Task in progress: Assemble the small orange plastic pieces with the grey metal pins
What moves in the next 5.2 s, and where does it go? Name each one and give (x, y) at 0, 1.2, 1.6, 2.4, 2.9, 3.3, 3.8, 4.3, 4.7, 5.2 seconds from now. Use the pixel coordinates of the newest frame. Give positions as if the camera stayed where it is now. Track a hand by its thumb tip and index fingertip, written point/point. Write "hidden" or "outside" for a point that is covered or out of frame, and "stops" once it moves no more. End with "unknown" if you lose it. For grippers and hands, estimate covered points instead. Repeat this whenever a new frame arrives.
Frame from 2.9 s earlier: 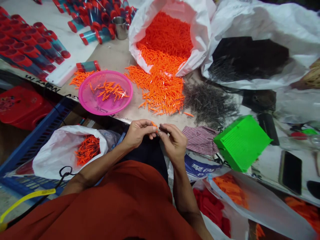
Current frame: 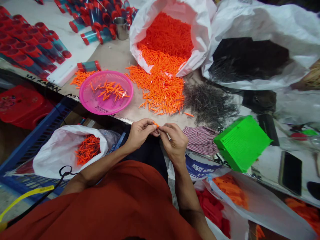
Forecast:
small orange plastic piece: (156, 125) (157, 126) (157, 127) (158, 128) (158, 128) (158, 129) (159, 130) (159, 132) stops
right hand: (162, 130)/(157, 128) (161, 128)/(160, 128) (161, 128)/(160, 128) (163, 129)/(159, 129) (165, 131)/(158, 132) (164, 133)/(158, 134) (165, 134)/(159, 133) (165, 135)/(159, 136) stops

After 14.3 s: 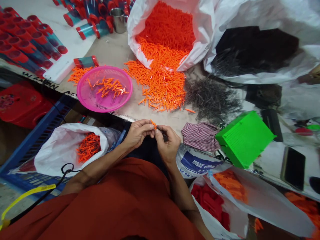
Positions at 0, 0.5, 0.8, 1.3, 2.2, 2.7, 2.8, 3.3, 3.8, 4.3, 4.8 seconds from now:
left hand: (155, 126)/(154, 128) (155, 126)/(154, 127) (155, 127)/(155, 127) (156, 127)/(155, 127) (153, 124)/(152, 125) (148, 109)/(151, 111) (150, 108)/(152, 110) (97, 83)/(102, 81) (93, 87)/(97, 88) (104, 80)/(106, 74) (146, 105)/(150, 100)
right hand: (157, 130)/(155, 129) (157, 129)/(156, 130) (158, 129)/(156, 130) (159, 129)/(156, 129) (159, 128)/(156, 127) (161, 116)/(159, 117) (162, 116)/(160, 117) (162, 117)/(161, 115) (161, 117)/(162, 116) (162, 118)/(161, 116) (167, 118)/(164, 114)

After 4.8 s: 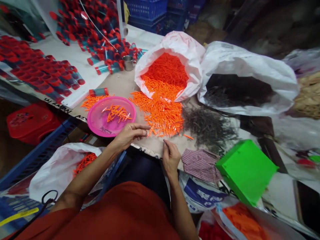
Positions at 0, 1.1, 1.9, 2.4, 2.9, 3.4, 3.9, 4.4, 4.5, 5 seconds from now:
small orange plastic piece: hidden (161, 145) (161, 144) (159, 143) (156, 138) (155, 138) (154, 140) stops
left hand: (146, 133)/(150, 129) (156, 148)/(157, 143) (156, 143)/(157, 143) (156, 146)/(156, 141) (155, 142)/(154, 137) (155, 143)/(154, 139) (154, 140)/(153, 140) stops
right hand: (165, 144)/(162, 141) (165, 144)/(163, 142) (164, 143)/(163, 141) (161, 143)/(161, 140) (155, 147)/(158, 140) stops

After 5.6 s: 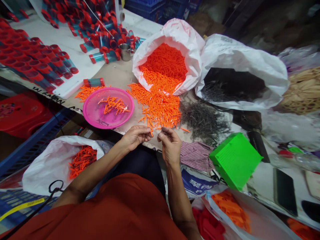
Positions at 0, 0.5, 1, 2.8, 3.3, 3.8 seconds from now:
small orange plastic piece: (151, 133) (151, 133) (150, 133) (105, 100) hidden hidden
left hand: (151, 130)/(150, 133) (149, 131)/(150, 131) (150, 130)/(149, 132) (109, 103)/(108, 99) (147, 128)/(147, 130) (149, 129)/(148, 129)
right hand: (159, 133)/(163, 129) (161, 128)/(165, 123) (163, 128)/(164, 124) (156, 137)/(156, 133) stops

